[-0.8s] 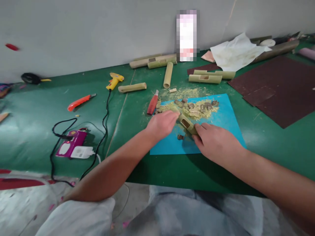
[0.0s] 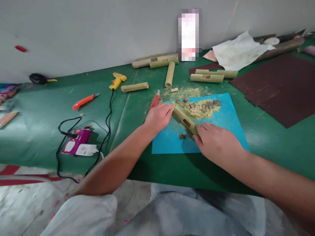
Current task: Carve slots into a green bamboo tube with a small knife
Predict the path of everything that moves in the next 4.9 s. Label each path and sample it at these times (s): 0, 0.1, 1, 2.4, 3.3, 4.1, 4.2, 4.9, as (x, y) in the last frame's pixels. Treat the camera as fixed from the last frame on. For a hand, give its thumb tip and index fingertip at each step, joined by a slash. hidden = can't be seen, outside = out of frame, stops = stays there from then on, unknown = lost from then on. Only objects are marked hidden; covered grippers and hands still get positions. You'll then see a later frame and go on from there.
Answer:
left hand: (172, 108)/(175, 109) (172, 109)/(175, 108) (173, 110)/(176, 110) (179, 117)/(183, 117) (174, 112)/(176, 112) (179, 118)/(183, 118) (178, 116)/(181, 117) (180, 119)/(183, 119)

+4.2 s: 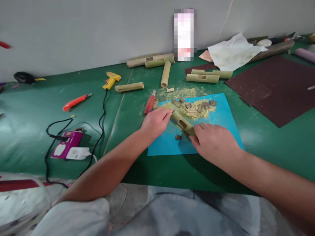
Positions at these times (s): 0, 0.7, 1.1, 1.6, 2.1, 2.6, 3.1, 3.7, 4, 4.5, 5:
left hand: (174, 118)/(177, 118) (176, 121)/(179, 120) (173, 117)/(175, 116) (179, 126)/(182, 124) (168, 110)/(172, 109) (172, 115)/(175, 115) (166, 113)/(169, 111) (168, 111)/(171, 110) (180, 123)/(183, 121) (176, 119)/(180, 118) (170, 114)/(173, 113)

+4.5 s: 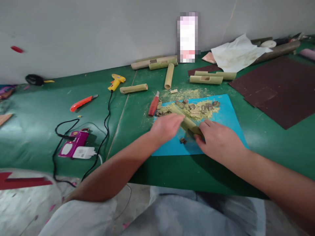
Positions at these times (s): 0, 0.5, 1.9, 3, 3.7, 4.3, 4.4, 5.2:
left hand: (180, 120)/(183, 118) (174, 115)/(177, 114) (177, 113)/(180, 112) (187, 130)/(192, 126) (182, 123)/(186, 119) (171, 110)/(175, 110) stops
right hand: (199, 134)/(201, 135) (197, 135)/(200, 135) (199, 132)/(204, 132) (200, 134)/(205, 135) (198, 134)/(203, 135) (202, 131)/(206, 132) stops

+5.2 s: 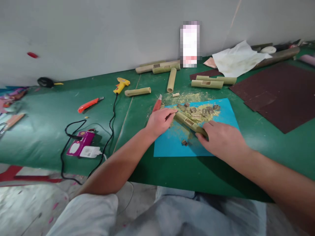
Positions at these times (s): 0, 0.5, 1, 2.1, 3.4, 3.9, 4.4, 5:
left hand: (173, 114)/(177, 112) (172, 113)/(176, 111) (174, 115)/(178, 112) (175, 115)/(179, 114) (175, 115)/(178, 113) (172, 111)/(175, 109) (173, 114)/(176, 114) (178, 119)/(181, 119)

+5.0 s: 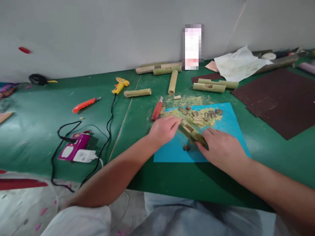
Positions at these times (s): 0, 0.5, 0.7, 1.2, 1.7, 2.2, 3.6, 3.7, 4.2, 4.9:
small dark carving tool: hidden hidden hidden hidden hidden hidden (176, 117) (173, 115) (185, 124) (175, 117)
left hand: (180, 123)/(182, 122) (180, 124)/(183, 123) (177, 120)/(179, 120) (173, 119)/(176, 117) (181, 125)/(184, 124) (181, 125)/(183, 123) (174, 116)/(177, 116) (174, 116)/(176, 116) (183, 125)/(186, 125) (174, 117)/(178, 116)

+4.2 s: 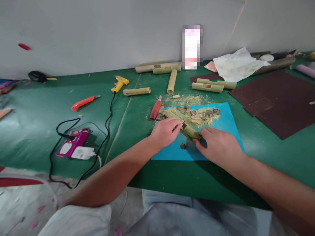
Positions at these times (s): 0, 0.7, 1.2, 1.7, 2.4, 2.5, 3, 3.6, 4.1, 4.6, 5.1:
small dark carving tool: (182, 123) (173, 116) (176, 118) (176, 115) hidden hidden hidden hidden hidden (188, 124) (193, 135)
left hand: (180, 124)/(183, 124) (172, 116)/(176, 114) (177, 122)/(179, 120) (175, 116)/(179, 113) (182, 124)/(185, 121) (179, 121)/(182, 119) (180, 124)/(184, 121) (185, 130)/(188, 126) (187, 135)/(191, 131) (184, 127)/(189, 123) (188, 137)/(195, 133)

